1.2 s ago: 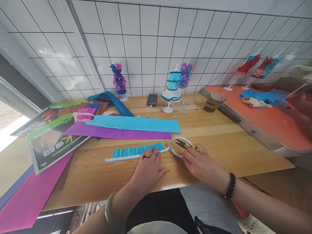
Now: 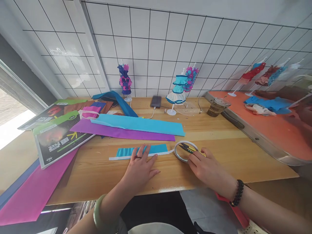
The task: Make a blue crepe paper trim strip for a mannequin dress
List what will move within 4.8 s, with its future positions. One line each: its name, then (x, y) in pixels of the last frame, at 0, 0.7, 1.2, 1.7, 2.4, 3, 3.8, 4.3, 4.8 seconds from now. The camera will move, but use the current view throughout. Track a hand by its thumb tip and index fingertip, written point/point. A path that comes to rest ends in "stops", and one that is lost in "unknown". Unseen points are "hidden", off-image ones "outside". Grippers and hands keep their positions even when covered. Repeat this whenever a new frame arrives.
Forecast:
short blue crepe paper strip with white tape edge: (141, 151) (143, 151) (144, 150) (146, 148) (149, 144) (150, 143) (145, 142) (146, 142) (150, 143)
thin white tape roll: (186, 151) (187, 153) (187, 150) (190, 147) (194, 143) (205, 143) (192, 147) (191, 143) (200, 140)
left hand: (159, 170)/(157, 157) (114, 170)/(116, 161) (118, 163)/(121, 158) (124, 156)/(129, 157) (124, 154)/(129, 154) (127, 154)/(132, 154) (117, 152)/(124, 149) (114, 152)/(122, 150) (123, 152)/(130, 153)
right hand: (193, 163)/(193, 166) (198, 163)/(194, 166) (198, 162)/(193, 163) (196, 161)/(194, 161) (202, 159)/(200, 158) (216, 161)/(210, 157) (204, 159)/(195, 158) (204, 154)/(195, 153) (209, 149)/(197, 145)

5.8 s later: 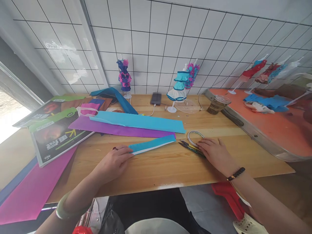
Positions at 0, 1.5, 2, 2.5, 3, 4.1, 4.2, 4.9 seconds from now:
left hand: (127, 158)/(135, 157) (126, 154)/(125, 156) (126, 153)/(124, 158) (126, 153)/(122, 159) (125, 153)/(121, 159) (125, 154)/(121, 159) (125, 153)/(121, 159) (130, 148)/(125, 157)
right hand: (201, 147)/(197, 146) (208, 155)/(198, 149) (202, 147)/(195, 143) (195, 142)/(186, 142) (194, 144)/(186, 142) (144, 166)/(138, 157) (143, 165)/(137, 157) (134, 153)/(134, 159)

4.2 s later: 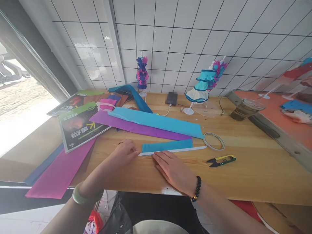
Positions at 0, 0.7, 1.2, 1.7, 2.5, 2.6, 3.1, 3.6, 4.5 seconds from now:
left hand: (139, 150)/(135, 156) (145, 147)/(139, 154) (141, 152)/(144, 149) (141, 150)/(143, 146) (147, 149)/(143, 142) (148, 149)/(143, 141) (147, 146)/(143, 141) (141, 143)/(142, 141) (146, 147)/(143, 142)
right hand: (157, 166)/(152, 157) (148, 152)/(148, 158) (146, 157)/(146, 157) (149, 157)/(146, 157) (172, 159)/(170, 154) (180, 158)/(178, 153) (188, 158)/(185, 151) (192, 160)/(188, 153) (199, 158)/(193, 149)

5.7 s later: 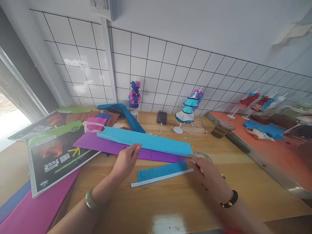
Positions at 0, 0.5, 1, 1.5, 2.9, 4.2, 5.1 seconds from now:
long dark blue crepe paper sheet: (124, 109) (124, 109) (124, 109) (124, 109) (133, 153) (130, 159) (136, 151)
left hand: (140, 148)/(142, 147) (142, 151)/(144, 149) (140, 149)/(141, 146) (140, 150)/(142, 147) (116, 135)/(124, 133) (120, 135)/(129, 132) (86, 125)/(105, 122)
right hand: (192, 165)/(186, 156) (169, 148)/(164, 144) (165, 154)/(162, 150) (151, 139)/(149, 137) (152, 184)/(146, 177) (146, 196)/(137, 189) (194, 174)/(191, 176)

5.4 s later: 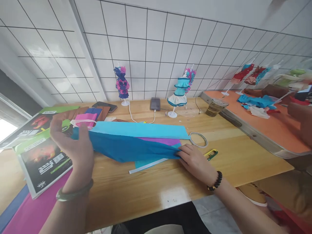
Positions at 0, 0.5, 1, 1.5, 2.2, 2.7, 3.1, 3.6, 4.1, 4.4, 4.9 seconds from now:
right hand: (179, 156)/(177, 158) (182, 160)/(177, 158) (197, 167)/(191, 164) (198, 169)/(195, 170) (197, 166)/(199, 170) (197, 165)/(198, 169) (196, 166)/(199, 170) (197, 166)/(198, 169) (197, 166)/(198, 170) (197, 166)/(199, 170) (197, 167)/(197, 166)

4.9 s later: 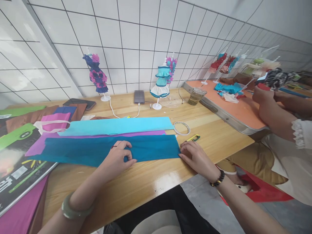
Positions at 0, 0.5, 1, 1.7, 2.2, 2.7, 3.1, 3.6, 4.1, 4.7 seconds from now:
long dark blue crepe paper sheet: (110, 150) (108, 151) (108, 151) (108, 152) (113, 150) (112, 150) (113, 151) (122, 151) (140, 144) (143, 146)
left hand: (135, 159)/(128, 164) (135, 159)/(129, 164) (135, 159)/(128, 164) (135, 160)/(128, 164) (135, 160)/(129, 164) (136, 160)/(129, 165) (135, 159)/(129, 164) (135, 159)/(134, 162) (135, 163)/(138, 158) (135, 165)/(137, 162)
right hand: (181, 154)/(181, 154) (177, 160)/(166, 158) (180, 161)/(170, 158) (181, 160)/(171, 157) (154, 176)/(146, 171) (176, 169)/(168, 163) (172, 161)/(166, 158) (184, 148)/(175, 146) (194, 133)/(187, 129) (178, 150)/(171, 147)

